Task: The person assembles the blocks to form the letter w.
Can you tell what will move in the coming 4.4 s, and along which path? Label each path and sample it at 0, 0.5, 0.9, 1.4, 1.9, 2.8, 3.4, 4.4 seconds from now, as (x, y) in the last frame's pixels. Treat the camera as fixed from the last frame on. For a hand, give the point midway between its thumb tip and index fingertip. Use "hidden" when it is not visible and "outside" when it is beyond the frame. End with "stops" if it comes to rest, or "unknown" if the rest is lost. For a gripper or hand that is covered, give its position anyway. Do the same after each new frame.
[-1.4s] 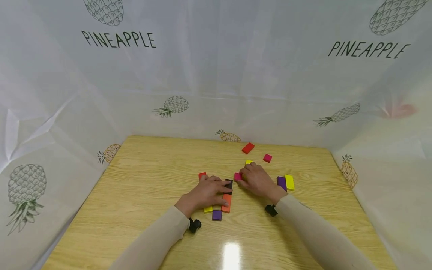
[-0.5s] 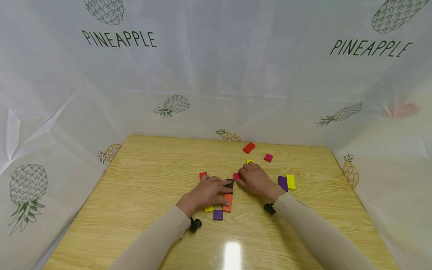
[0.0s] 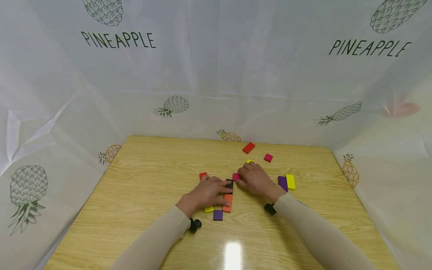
red rectangular block: (249, 148) (249, 148) (249, 148) (249, 148) (248, 147) (247, 147) (249, 150) (243, 171)
right hand: (240, 179) (249, 172) (256, 166) (256, 152) (251, 149) (251, 149) (252, 153) (245, 173)

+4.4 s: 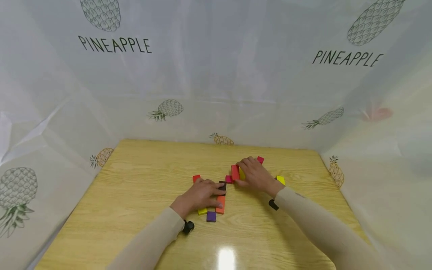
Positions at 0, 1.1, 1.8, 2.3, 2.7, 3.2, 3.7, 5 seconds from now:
red rectangular block: (235, 173) (238, 190) stops
right hand: (238, 174) (240, 192) (240, 191) (240, 192) (239, 192) (239, 192) (248, 188) (277, 187)

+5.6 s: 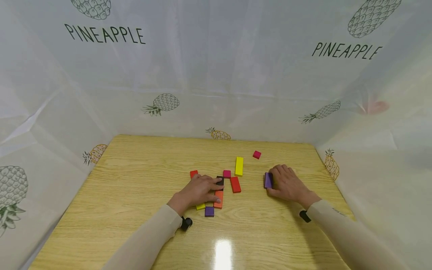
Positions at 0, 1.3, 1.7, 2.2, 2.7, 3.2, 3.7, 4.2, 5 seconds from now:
purple rectangular block: (268, 180) (246, 199) (243, 202) (240, 203) stops
right hand: (272, 183) (248, 201) (245, 206) (242, 206) (240, 205) (240, 205) (241, 205) (248, 201) (255, 192)

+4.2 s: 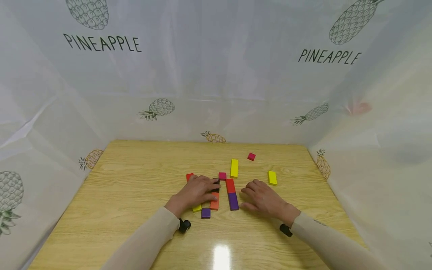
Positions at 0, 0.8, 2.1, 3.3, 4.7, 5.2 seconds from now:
small pink square block: (251, 157) (251, 157) (251, 157) (252, 157) (253, 170) (252, 189)
left hand: (221, 196) (238, 201) stops
right hand: (243, 201) (250, 193) (257, 156) (257, 159) (258, 173) (256, 192)

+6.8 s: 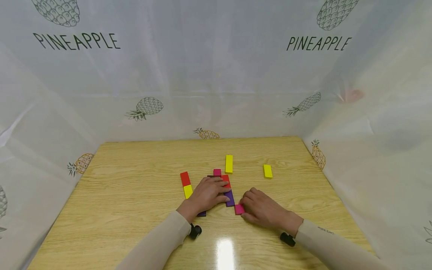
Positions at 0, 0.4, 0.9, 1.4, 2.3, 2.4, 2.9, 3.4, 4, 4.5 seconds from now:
long yellow block: (229, 164) (229, 164) (229, 164) (229, 164) (229, 164) (229, 164) (229, 164) (228, 163) (233, 162) (242, 167)
right hand: (242, 214) (242, 213) (242, 212) (242, 193) (236, 166) (235, 165) (232, 164) (230, 164) (235, 163) (245, 169)

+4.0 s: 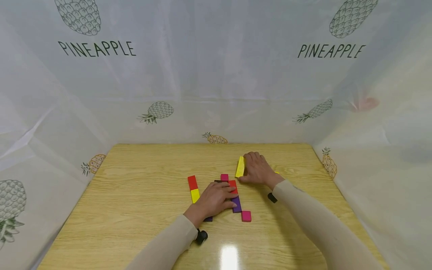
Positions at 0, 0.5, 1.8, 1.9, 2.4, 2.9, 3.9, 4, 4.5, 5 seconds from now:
long yellow block: (240, 167) (250, 173) (255, 197) stops
right hand: (243, 169) (253, 175) (258, 201) (258, 201) (257, 203) (257, 203) (270, 185) (274, 182) (280, 180) (280, 181)

